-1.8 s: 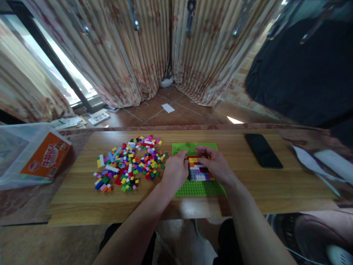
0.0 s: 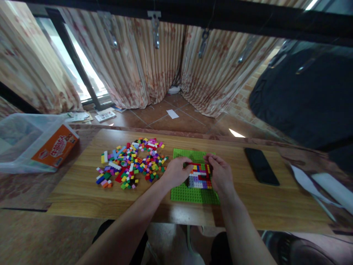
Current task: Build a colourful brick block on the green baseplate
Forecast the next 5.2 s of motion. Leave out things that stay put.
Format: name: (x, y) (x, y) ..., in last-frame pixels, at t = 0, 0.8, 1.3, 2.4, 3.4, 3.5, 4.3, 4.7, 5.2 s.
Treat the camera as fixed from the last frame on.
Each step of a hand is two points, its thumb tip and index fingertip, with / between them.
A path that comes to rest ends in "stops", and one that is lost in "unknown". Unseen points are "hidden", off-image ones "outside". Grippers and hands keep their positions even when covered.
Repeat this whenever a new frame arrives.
green baseplate with colourful brick block: (196, 175) (196, 175) (196, 175) (196, 175) (185, 172) (188, 172) (191, 173) (190, 172) (188, 171)
left hand: (192, 165)/(194, 165) (186, 163)/(193, 164) (189, 162)/(191, 164) (181, 156)/(182, 159) (149, 142)/(154, 143) (150, 142)/(154, 142) (157, 150)/(163, 148) (154, 153)/(159, 151) (183, 155)/(186, 149)
right hand: (208, 157)/(206, 156) (215, 157)/(214, 156) (208, 158)/(209, 165) (194, 162)/(197, 163) (191, 158)/(191, 163) (194, 158)/(195, 163) (197, 158)/(196, 163) (198, 158)/(196, 163) (192, 158)/(187, 154)

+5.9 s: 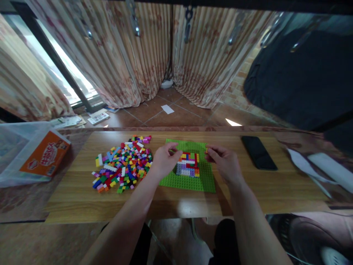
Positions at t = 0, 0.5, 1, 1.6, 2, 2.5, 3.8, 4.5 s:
small yellow brick: (207, 150) (199, 159) (197, 159) (196, 156) stops
small pink brick: hidden hidden hidden hidden hidden hidden (148, 145) (182, 154)
left hand: (181, 152)/(179, 146) (185, 160)/(182, 150) (184, 161)/(182, 151) (185, 161)/(183, 151) (183, 178)/(185, 151) (186, 176)/(183, 150) (150, 148)/(154, 145) (178, 153)/(180, 150)
right hand: (206, 149)/(206, 148) (198, 165)/(199, 163) (194, 163)/(199, 163) (197, 159)/(201, 164) (196, 155)/(199, 162) (197, 152)/(198, 156) (192, 149)/(192, 151) (187, 152)/(184, 153)

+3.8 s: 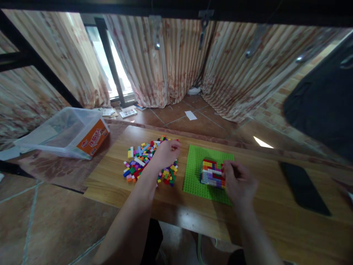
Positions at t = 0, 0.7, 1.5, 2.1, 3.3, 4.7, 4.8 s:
small pink brick: (178, 147) (213, 165) (215, 172) (215, 170) hidden hidden hidden
left hand: (179, 150)/(183, 148) (210, 163)/(211, 161) (204, 164)/(206, 167) (204, 167)/(205, 170) (213, 180)/(209, 172) (179, 149)/(178, 152) (180, 151)/(180, 155)
right hand: (226, 163)/(223, 164) (220, 165)/(216, 164) (216, 173)/(216, 173) (214, 171)/(219, 173) (230, 165)/(228, 167) (227, 167)/(227, 167) (227, 167)/(227, 167)

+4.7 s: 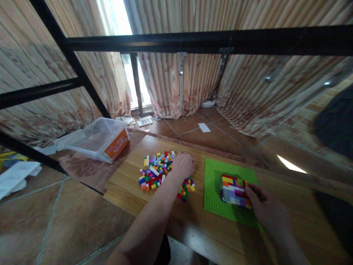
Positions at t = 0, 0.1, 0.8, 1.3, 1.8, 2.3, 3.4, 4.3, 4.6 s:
small red brick: hidden hidden (168, 151) (184, 148) (242, 187) (263, 191) (247, 195) (238, 192) (238, 192)
left hand: (194, 162)/(193, 165) (195, 164)/(194, 168) (169, 153)/(168, 151) (185, 147)/(186, 143) (241, 185)/(241, 177) (223, 177)/(225, 173) (224, 185)/(227, 185) (224, 185)/(226, 187) (224, 186)/(225, 189)
right hand: (246, 188)/(246, 187) (246, 188)/(246, 187) (247, 187)/(245, 185) (266, 185)/(260, 184) (237, 193)/(237, 183) (258, 196)/(255, 187) (248, 195)/(244, 192) (239, 188)/(250, 184) (240, 188)/(251, 180)

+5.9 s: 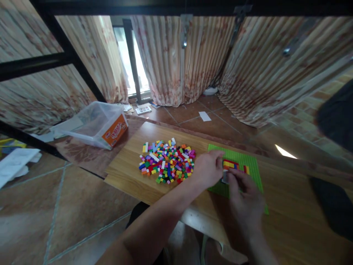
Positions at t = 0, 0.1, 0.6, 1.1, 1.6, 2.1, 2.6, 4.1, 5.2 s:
left hand: (220, 160)/(227, 155) (213, 152)/(219, 149) (166, 127)/(167, 125) (165, 127)/(166, 125) (155, 123)/(156, 122) (141, 124)/(141, 122) (145, 123)/(145, 121) (215, 150)/(215, 148) (226, 172)/(230, 175)
right hand: (231, 176)/(228, 172) (214, 179)/(211, 176) (194, 176)/(190, 172) (198, 172)/(194, 170) (198, 168)/(196, 168) (183, 143)/(183, 142) (181, 146)/(183, 149) (254, 179)/(252, 178) (250, 179)/(246, 178)

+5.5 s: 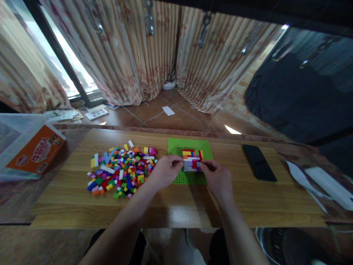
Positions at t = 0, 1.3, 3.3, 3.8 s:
left hand: (182, 164)/(186, 166) (154, 145)/(157, 146) unknown
right hand: (200, 163)/(200, 163) (212, 156)/(211, 158) (163, 172)/(157, 173) (153, 170)/(147, 166)

